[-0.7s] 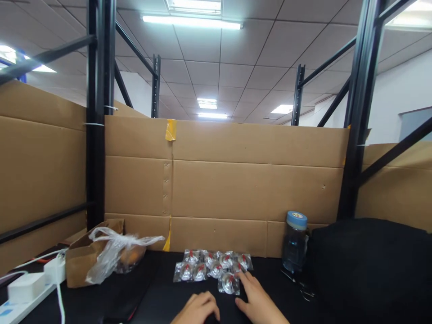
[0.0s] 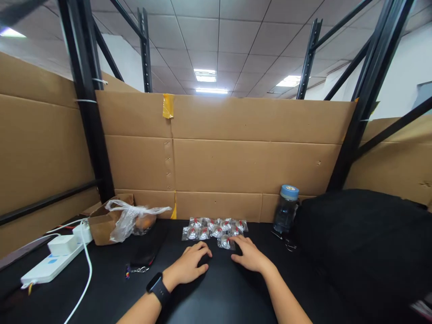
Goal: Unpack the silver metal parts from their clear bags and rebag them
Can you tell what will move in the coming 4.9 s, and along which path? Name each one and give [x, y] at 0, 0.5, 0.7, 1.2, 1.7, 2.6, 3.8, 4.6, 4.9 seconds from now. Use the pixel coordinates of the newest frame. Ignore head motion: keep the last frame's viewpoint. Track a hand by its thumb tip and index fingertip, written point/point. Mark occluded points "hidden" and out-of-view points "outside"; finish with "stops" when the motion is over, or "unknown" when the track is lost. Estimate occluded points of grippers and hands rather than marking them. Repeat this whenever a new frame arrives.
silver metal part with red tabs: [226, 242] [226, 242] [224, 245] [218, 251] [225, 256] [220, 267] stops
small clear bag: [226, 241] [226, 241] [224, 244] [218, 250] [225, 252] [217, 241] [175, 223] stops
left hand: [206, 269]/[212, 259] [202, 270]/[209, 256] [203, 270]/[211, 258] [209, 265]/[215, 248] [210, 273]/[216, 269] [211, 256]/[218, 256] [187, 233]/[190, 234] [211, 252]/[213, 241] [210, 251]/[212, 241]
right hand: [235, 258]/[228, 240] [238, 255]/[237, 237] [226, 256]/[222, 239] [219, 257]/[220, 254] [227, 240]/[228, 254] [221, 245]/[222, 234] [228, 246]/[224, 239] [222, 246]/[220, 247] [227, 237]/[225, 238]

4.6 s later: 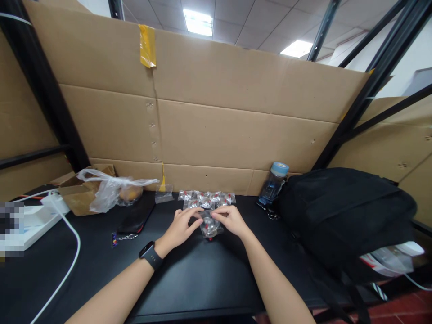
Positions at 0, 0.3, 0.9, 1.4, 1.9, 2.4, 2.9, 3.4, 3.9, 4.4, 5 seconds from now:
silver metal part with red tabs: [211, 226] [210, 225] [224, 233] stops
small clear bag: [210, 221] [210, 217] [211, 212] [163, 191] [170, 194] stops
silver metal part with red tabs: hidden hidden hidden hidden hidden [191, 206] [194, 207] [194, 208] [200, 217] [206, 226] [193, 238]
small clear bag: hidden hidden hidden hidden hidden [191, 205] [194, 206] [194, 208] [199, 221] [205, 222] [211, 208]
left hand: [201, 219]/[204, 211] [200, 219]/[203, 210] [203, 222]/[212, 218] [161, 203]/[169, 196] [168, 207]/[173, 206] [178, 211]/[188, 196] [192, 212]/[195, 207] [192, 214]/[194, 209] [193, 212]/[201, 210] [200, 217]/[203, 209] [203, 224]/[212, 217]
right hand: [213, 214]/[210, 216] [217, 207]/[215, 208] [216, 206]/[216, 206] [217, 205]/[217, 201] [215, 207]/[215, 204] [213, 211]/[213, 205] [213, 212]/[213, 206] [213, 212]/[214, 207] [207, 221]/[205, 214] [208, 215]/[207, 216] [221, 202]/[218, 203]

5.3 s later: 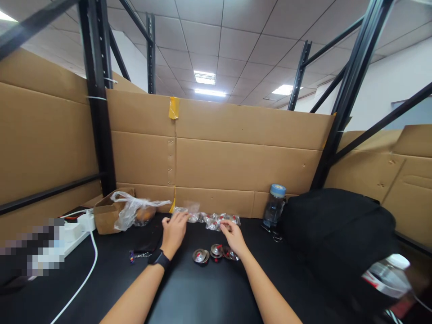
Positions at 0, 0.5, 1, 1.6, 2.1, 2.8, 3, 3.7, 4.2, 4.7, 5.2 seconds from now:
small clear bag: [187, 212] [180, 213] [176, 219] [176, 219] [176, 219] hidden hidden hidden hidden hidden hidden
silver metal part with red tabs: [213, 224] [211, 225] [206, 238] [206, 247] [206, 257] stops
small clear bag: [213, 223] [211, 224] [205, 234] [215, 240] [206, 226] [177, 220] [177, 227] [177, 227] [177, 227] [177, 227] hidden
silver metal part with red tabs: hidden hidden hidden hidden hidden [232, 222] [232, 227] [226, 254] [215, 239] [217, 243] [217, 243]
small clear bag: hidden hidden hidden hidden hidden [232, 223] [232, 229] [227, 253] [213, 240] [215, 229] [178, 221]
left hand: [185, 221]/[191, 217] [186, 228]/[188, 221] [197, 239]/[199, 229] [200, 267]/[209, 244] [199, 243]/[212, 232] [191, 231]/[193, 218] [208, 237]/[211, 228] [215, 265]/[219, 255] [202, 262]/[209, 247] [202, 258]/[212, 240] [176, 234]/[183, 227]
right hand: [221, 225]/[219, 224] [212, 234]/[210, 223] [215, 226]/[210, 225] [226, 230]/[218, 226] [213, 214]/[213, 209] [231, 235]/[229, 227] [232, 235]/[230, 229] [235, 248]/[230, 243] [219, 237]/[215, 239] [222, 224]/[217, 224] [233, 231]/[231, 226]

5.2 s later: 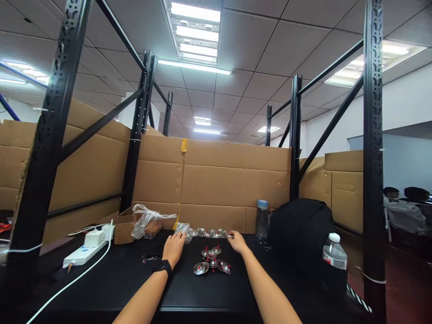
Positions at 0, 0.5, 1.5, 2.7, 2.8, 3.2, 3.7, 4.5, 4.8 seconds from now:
silver metal part with red tabs: hidden hidden [206, 240] [211, 248] [212, 246] [214, 251] stops
small clear bag: hidden hidden [205, 239] [211, 244] [212, 242] [210, 234] [186, 230] stops
silver metal part with red tabs: hidden hidden hidden [245, 251] [245, 251] [245, 251] [240, 248] [233, 243] [232, 240]
small clear bag: hidden hidden hidden [245, 251] [245, 251] [245, 251] [240, 247] [233, 242] [232, 239]
left hand: [181, 239]/[187, 235] [189, 238]/[191, 232] [200, 248]/[204, 242] [207, 254]/[213, 241] [204, 251]/[211, 239] [203, 245]/[211, 239] [187, 241]/[192, 235] [196, 256]/[202, 251] [199, 258]/[204, 252]
right hand: [228, 239]/[226, 236] [226, 242]/[225, 231] [226, 245]/[223, 241] [214, 235]/[210, 241] [215, 231]/[211, 236] [212, 225]/[212, 224] [234, 248]/[232, 244] [231, 250]/[231, 235] [228, 243]/[231, 230]

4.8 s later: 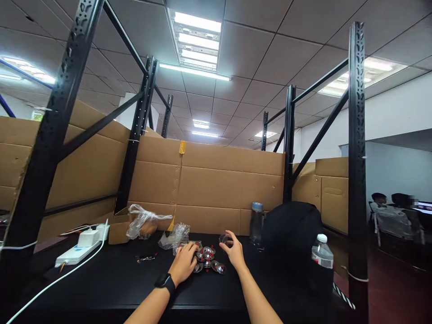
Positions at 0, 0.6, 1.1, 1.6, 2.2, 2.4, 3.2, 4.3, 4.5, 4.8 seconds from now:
silver metal part with red tabs: [226, 240] [209, 251] [210, 252] [207, 253] [211, 245] [212, 243] [219, 243] [223, 251] stops
small clear bag: [226, 239] [208, 248] [209, 252] [206, 250] [210, 244] [212, 241] [218, 236] [223, 250] stops
left hand: [193, 258]/[199, 252] [203, 257]/[205, 240] [198, 258]/[204, 261] [197, 258]/[203, 244] [199, 259]/[204, 252] [199, 259]/[204, 252] [200, 255]/[202, 255] [180, 241]/[179, 244] [185, 246]/[185, 239] [180, 257]/[183, 254]
right hand: [222, 244]/[225, 232] [208, 243]/[213, 237] [210, 243]/[211, 243] [207, 261]/[210, 252] [213, 237]/[215, 234] [215, 233]/[217, 230] [224, 223]/[224, 222] [219, 240]/[219, 238] [220, 245]/[219, 241] [221, 246]/[219, 243]

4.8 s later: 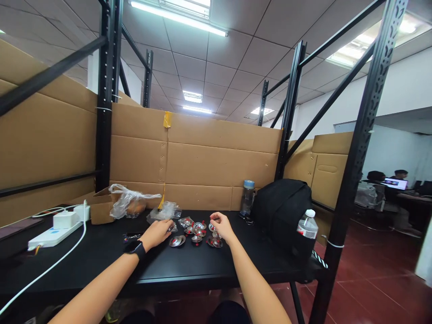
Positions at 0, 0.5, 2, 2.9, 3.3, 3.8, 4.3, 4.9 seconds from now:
silver metal part with red tabs: [172, 227] [190, 227] [187, 223] hidden hidden hidden hidden hidden
small clear bag: [172, 226] [190, 223] [186, 206] hidden hidden hidden hidden hidden
silver metal part with red tabs: hidden hidden hidden [185, 221] [190, 214] [200, 226] stops
small clear bag: hidden hidden hidden [186, 220] [190, 213] [200, 222] [199, 217] [197, 209]
left hand: [171, 233]/[174, 230] [190, 217]/[192, 219] [181, 215]/[186, 214] [184, 222]/[186, 226] [185, 210]/[188, 212] [195, 220]/[199, 218] [194, 220]/[194, 211] [191, 221]/[199, 215]
right hand: [212, 222]/[210, 219] [193, 219]/[192, 215] [203, 206]/[203, 206] [228, 226]/[225, 221] [210, 220]/[209, 209] [201, 216]/[201, 215] [202, 209]/[203, 208] [203, 205]/[204, 206]

